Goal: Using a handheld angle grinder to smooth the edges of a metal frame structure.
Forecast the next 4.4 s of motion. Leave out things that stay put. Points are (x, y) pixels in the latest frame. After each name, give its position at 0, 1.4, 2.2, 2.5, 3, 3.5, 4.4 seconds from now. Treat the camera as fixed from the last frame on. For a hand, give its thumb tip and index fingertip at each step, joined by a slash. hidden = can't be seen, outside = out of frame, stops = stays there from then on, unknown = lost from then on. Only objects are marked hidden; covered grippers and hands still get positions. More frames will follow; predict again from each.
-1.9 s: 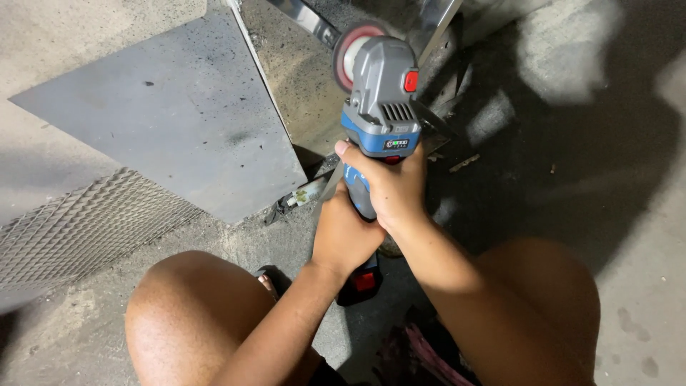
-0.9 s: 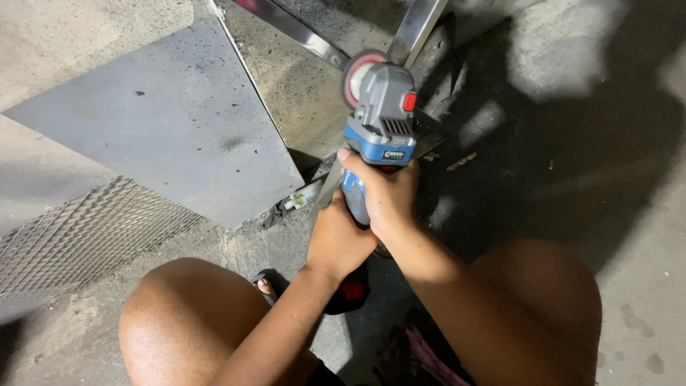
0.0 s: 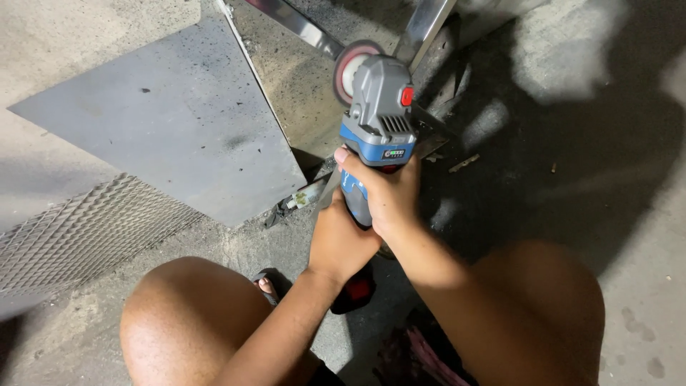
blue and gray cordless angle grinder: (370, 154) (377, 164) (388, 171) (388, 166) (392, 169) stops
left hand: (388, 216)/(351, 195) (390, 227)/(355, 204) (381, 234)/(357, 204) (379, 230)/(354, 199) (380, 229)/(360, 197) (375, 226)/(358, 194) (375, 227)/(357, 195)
right hand: (337, 148)/(358, 141) (351, 160)/(369, 156) (373, 159)/(385, 161) (371, 153)/(382, 157) (378, 153)/(391, 155) (388, 153)/(395, 160) (381, 153)/(396, 157)

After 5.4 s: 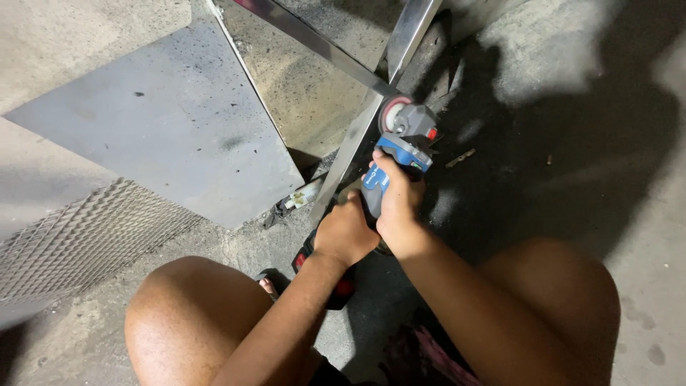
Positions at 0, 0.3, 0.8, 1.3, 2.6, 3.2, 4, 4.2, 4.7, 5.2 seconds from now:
blue and gray cordless angle grinder: (389, 167) (386, 167) (386, 167) (384, 164) (364, 153) (361, 154) (370, 163) (367, 163) (373, 166) (366, 164)
left hand: (364, 227)/(351, 195) (364, 226)/(351, 194) (369, 227)/(350, 195) (377, 223)/(349, 192) (379, 214)/(342, 189) (379, 215)/(342, 190) (380, 224)/(346, 199) (380, 221)/(344, 198) (384, 228)/(346, 202) (381, 221)/(345, 197)
right hand: (378, 153)/(386, 160) (375, 151)/(384, 159) (375, 146)/(387, 152) (370, 146)/(385, 153) (324, 144)/(358, 131) (319, 148)/(355, 130) (342, 151)/(371, 143) (334, 153)/(364, 139) (344, 152)/(376, 145) (334, 154)/(367, 141)

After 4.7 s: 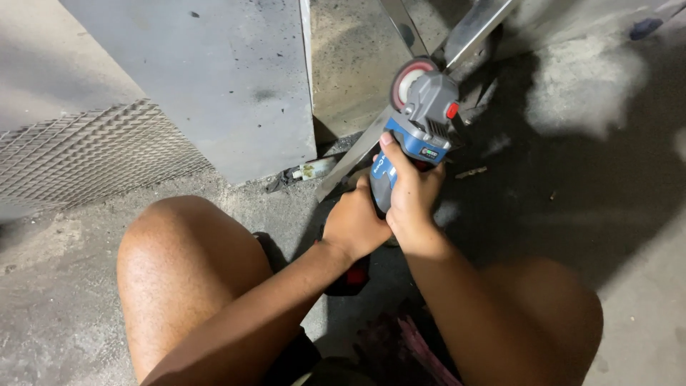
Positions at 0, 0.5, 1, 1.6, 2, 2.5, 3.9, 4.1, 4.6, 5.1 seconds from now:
blue and gray cordless angle grinder: (403, 153) (398, 150) (400, 146) (409, 164) (407, 165) (418, 186) (442, 156) (439, 141) (403, 129) (394, 130)
left hand: (398, 216)/(364, 184) (398, 208)/(364, 179) (398, 206)/(365, 175) (384, 216)/(366, 179) (392, 222)/(367, 186) (399, 254)/(374, 211) (414, 220)/(393, 187) (407, 212)/(389, 178) (393, 195)/(375, 166) (390, 194)/(372, 168)
right hand: (383, 131)/(412, 134) (374, 131)/(405, 128) (381, 125)/(408, 124) (401, 139)/(412, 147) (400, 141)/(410, 150) (402, 162)/(419, 171) (432, 129)/(464, 137) (428, 116)/(450, 123) (387, 111)/(402, 114) (374, 113)/(389, 118)

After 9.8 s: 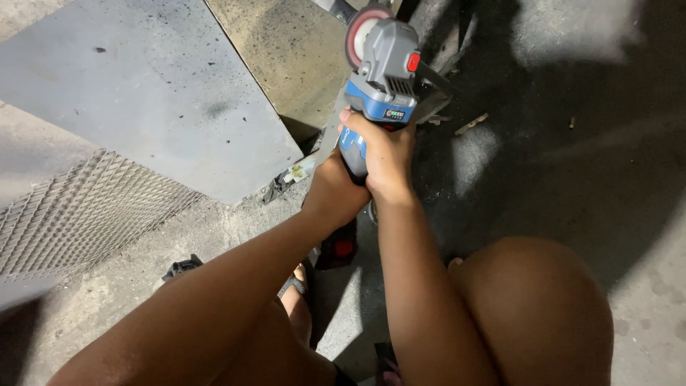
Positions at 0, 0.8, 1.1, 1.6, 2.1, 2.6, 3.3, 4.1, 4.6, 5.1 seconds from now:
right hand: (344, 108)/(358, 105) (352, 112)/(364, 109) (358, 109)/(371, 109) (351, 111)/(365, 107) (350, 109)/(363, 105) (356, 113)/(365, 114) (353, 113)/(362, 111) (346, 115)/(359, 111) (350, 116)/(361, 111) (354, 118)/(364, 115)

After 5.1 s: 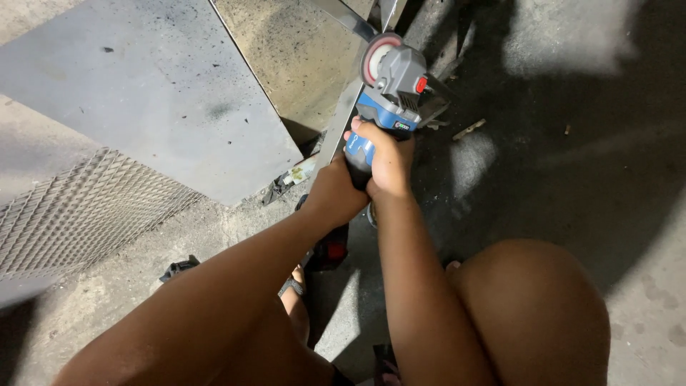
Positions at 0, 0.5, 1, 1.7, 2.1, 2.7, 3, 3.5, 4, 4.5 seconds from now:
blue and gray cordless angle grinder: (376, 128) (381, 130) (382, 119) (384, 118) (378, 119) (379, 118) (380, 118) (361, 103) (344, 101) (340, 94)
left hand: (371, 188)/(351, 167) (373, 187)/(350, 167) (377, 178)/(353, 160) (377, 175)/(351, 156) (381, 175)/(354, 158) (382, 176)/(355, 158) (381, 175)/(353, 156) (378, 177)/(348, 156) (368, 183)/(339, 159) (367, 176)/(337, 152)
right hand: (355, 119)/(365, 115) (362, 118)/(370, 119) (364, 110)/(369, 112) (364, 109)/(370, 112) (357, 107)/(367, 109) (354, 106)/(365, 105) (358, 109)/(367, 110) (321, 99)/(344, 86) (300, 101)/(327, 81) (292, 96)/(325, 71)

